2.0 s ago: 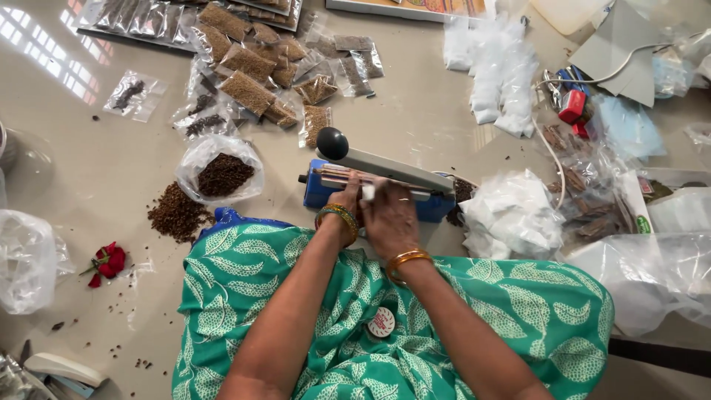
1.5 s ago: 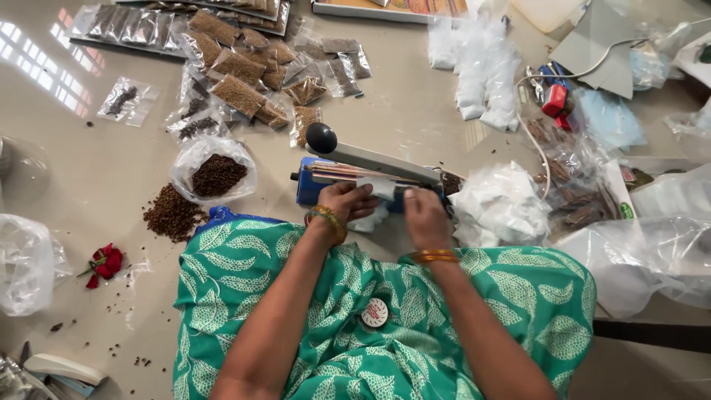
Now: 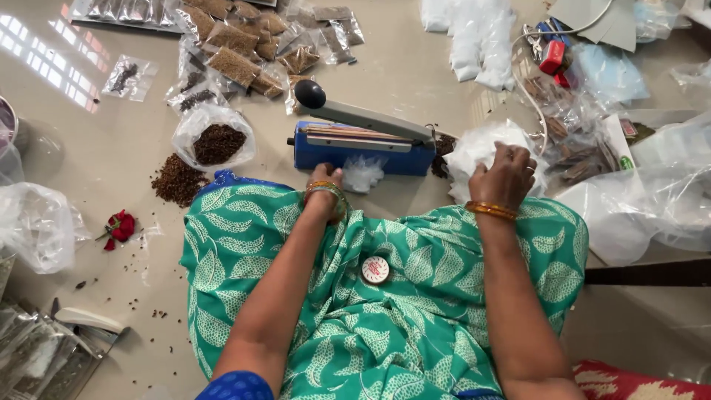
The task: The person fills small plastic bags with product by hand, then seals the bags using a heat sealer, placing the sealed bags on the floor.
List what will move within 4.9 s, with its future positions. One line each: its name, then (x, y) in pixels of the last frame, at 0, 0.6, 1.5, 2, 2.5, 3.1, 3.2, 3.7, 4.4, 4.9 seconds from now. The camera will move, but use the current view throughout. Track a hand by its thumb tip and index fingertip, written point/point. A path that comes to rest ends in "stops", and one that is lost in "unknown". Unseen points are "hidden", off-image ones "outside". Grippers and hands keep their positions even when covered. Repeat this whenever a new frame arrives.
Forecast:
blue heat sealer: (364, 142) (364, 142) (364, 142) (364, 142) (364, 142) (364, 142) (364, 142) (360, 150) (353, 156) (360, 159)
small clear packet of white powder: hidden (356, 176) (359, 168) (363, 163) (377, 173) (353, 164) (349, 161) (372, 169) (360, 165) (366, 172)
left hand: (340, 166)/(332, 164) (339, 168)/(337, 167) (345, 154)/(345, 162) (350, 162)/(354, 169) (333, 185)/(339, 177) (352, 167)/(357, 170) (351, 167)/(356, 170) (338, 169)/(345, 167) (324, 160)/(332, 163) (352, 169)/(356, 174)
right hand: (473, 162)/(478, 156) (366, 179)/(370, 178) (371, 159)/(371, 165) (380, 152)/(377, 160) (313, 155)/(318, 152) (350, 164)/(356, 148) (346, 160)/(348, 148) (244, 115)/(264, 92) (249, 111)/(270, 90) (402, 148)/(390, 154)

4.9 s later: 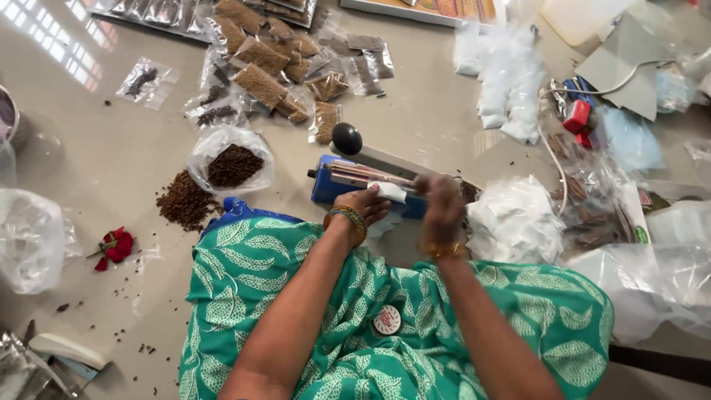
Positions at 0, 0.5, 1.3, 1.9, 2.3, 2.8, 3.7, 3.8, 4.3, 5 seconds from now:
small clear packet of white powder: (389, 191) (395, 194) (398, 228) (396, 219) (401, 218) hidden hidden hidden hidden hidden
small clear packet of white powder: hidden hidden hidden hidden hidden hidden hidden hidden (372, 208) (391, 208)
left hand: (375, 187)/(377, 192) (349, 173)/(367, 194) (395, 226)/(392, 227) (396, 229)/(393, 225) (394, 226)/(387, 221) (322, 183)/(312, 131) (344, 207)/(345, 201) (346, 211)/(347, 205) (362, 199)/(361, 194) (368, 188)/(378, 190)
right hand: (438, 176)/(422, 179) (368, 204)/(369, 183) (410, 224)/(408, 225) (405, 228)/(402, 230) (411, 222)/(410, 226) (438, 229)/(434, 225) (392, 229)/(409, 199) (388, 234)/(399, 201) (399, 216)/(404, 211) (404, 200)/(403, 198)

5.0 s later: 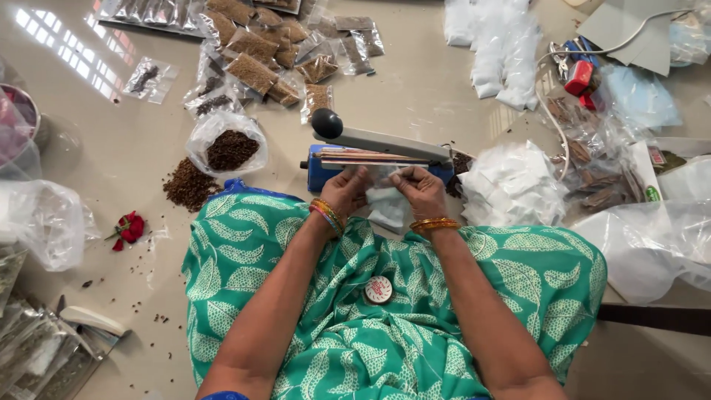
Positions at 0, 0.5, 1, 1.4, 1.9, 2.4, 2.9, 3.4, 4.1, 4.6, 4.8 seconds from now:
blue heat sealer: (380, 160) (380, 160) (380, 160) (380, 160) (375, 169) (374, 173) (377, 173) (378, 162) stops
small clear packet of white powder: (382, 187) (380, 194) (374, 182) (378, 182) (383, 182) (381, 191) (377, 184) (371, 176) (374, 178) (383, 181) (384, 193)
left hand: (357, 167)/(370, 170) (366, 176)/(365, 179) (358, 166)/(351, 180) (367, 175)/(370, 185) (367, 177)/(373, 179) (362, 190)/(370, 186) (349, 179)/(359, 182) (364, 167)/(370, 179) (338, 157)/(364, 178) (374, 186)/(377, 186) (380, 200)/(383, 195)
right hand: (395, 177)/(394, 176) (393, 180)/(395, 180) (387, 169)/(393, 173) (399, 164)/(402, 169) (271, 138)/(286, 108) (252, 152)/(282, 140) (301, 126)/(307, 104) (371, 181)/(376, 171) (394, 179)/(401, 175) (397, 183)/(396, 181) (400, 193)/(401, 190)

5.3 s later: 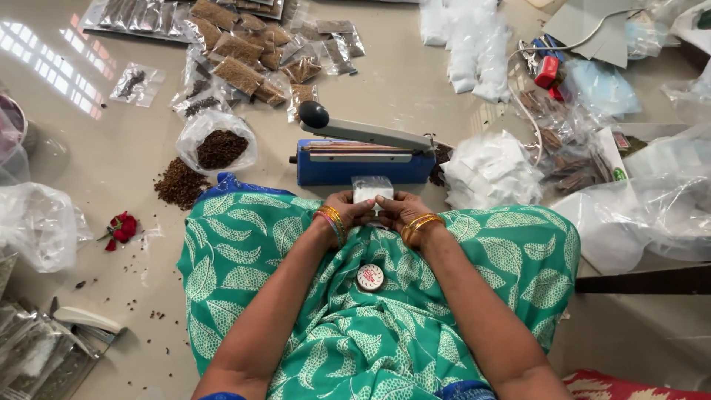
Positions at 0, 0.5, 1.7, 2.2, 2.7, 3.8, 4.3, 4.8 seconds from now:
blue heat sealer: (367, 156) (367, 156) (367, 156) (367, 156) (367, 156) (361, 141) (366, 157) (366, 157)
small clear packet of white powder: hidden hidden (371, 185) (362, 174) (368, 170) (371, 165) (367, 168) (363, 172)
left hand: (370, 195)/(372, 198) (372, 199)/(372, 198) (354, 173)/(352, 175) (349, 159)/(345, 170) (357, 166)/(360, 174) (332, 157)/(340, 161) (350, 161)/(357, 164) (352, 163)/(362, 173)
right hand: (380, 197)/(380, 198) (376, 199)/(379, 201) (383, 181)/(385, 181) (374, 164)/(379, 170) (390, 156)/(391, 163) (257, 109)/(281, 112) (351, 71)/(337, 64) (366, 167)/(373, 166)

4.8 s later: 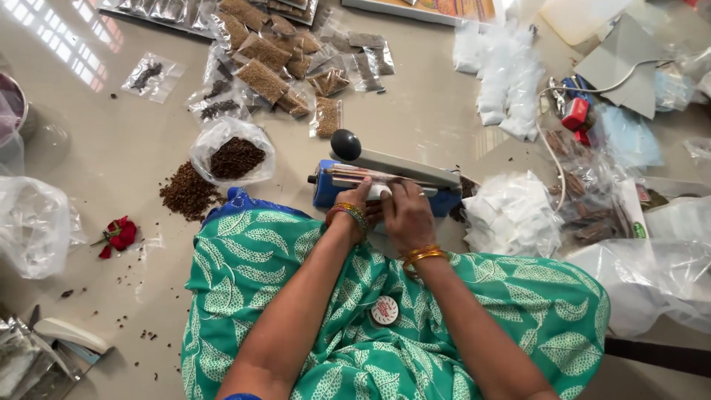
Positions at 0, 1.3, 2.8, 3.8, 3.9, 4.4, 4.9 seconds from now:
small clear packet of white powder: (379, 191) (399, 197) hidden hidden hidden hidden hidden
small clear packet of white powder: (383, 220) (383, 220) (383, 220) (390, 208) (392, 214) (398, 226) (397, 228)
left hand: (367, 179)/(375, 189) (383, 197)/(386, 201) (371, 205)/(365, 200) (377, 201)/(380, 199) (381, 204)/(383, 203) (390, 216)/(393, 208) (392, 222)/(396, 217)
right hand: (387, 190)/(392, 188) (411, 204)/(406, 211) (428, 201)/(433, 196) (429, 185)/(426, 189) (429, 184)/(426, 187) (402, 206)/(403, 203) (425, 189)/(424, 184)

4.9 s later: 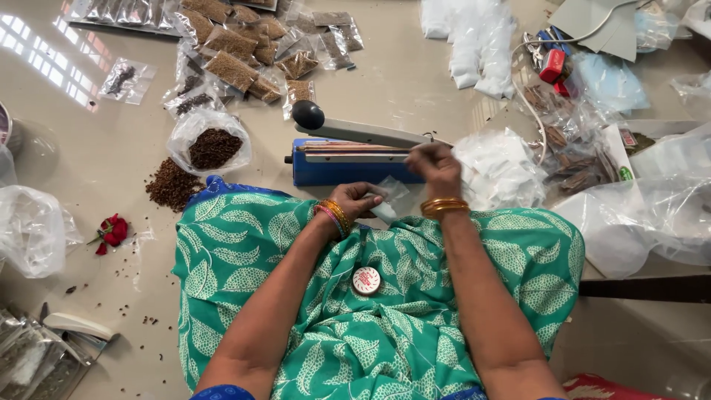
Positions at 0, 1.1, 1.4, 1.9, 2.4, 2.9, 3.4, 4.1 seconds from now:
small clear packet of white powder: (386, 203) (367, 185) (363, 182) (365, 178) (367, 177) (379, 169) (368, 163) (373, 170)
left hand: (381, 198)/(385, 194) (355, 169)/(358, 170) (347, 166)/(347, 173) (348, 160)/(352, 179) (359, 169)/(363, 181) (350, 159)/(360, 170) (346, 164)/(355, 173) (359, 159)/(365, 168)
right hand: (407, 161)/(406, 157) (376, 172)/(378, 172) (370, 171)/(378, 174) (376, 163)/(383, 169) (391, 146)/(393, 154) (259, 129)/(280, 114) (259, 109)/(282, 106) (392, 126)/(375, 136)

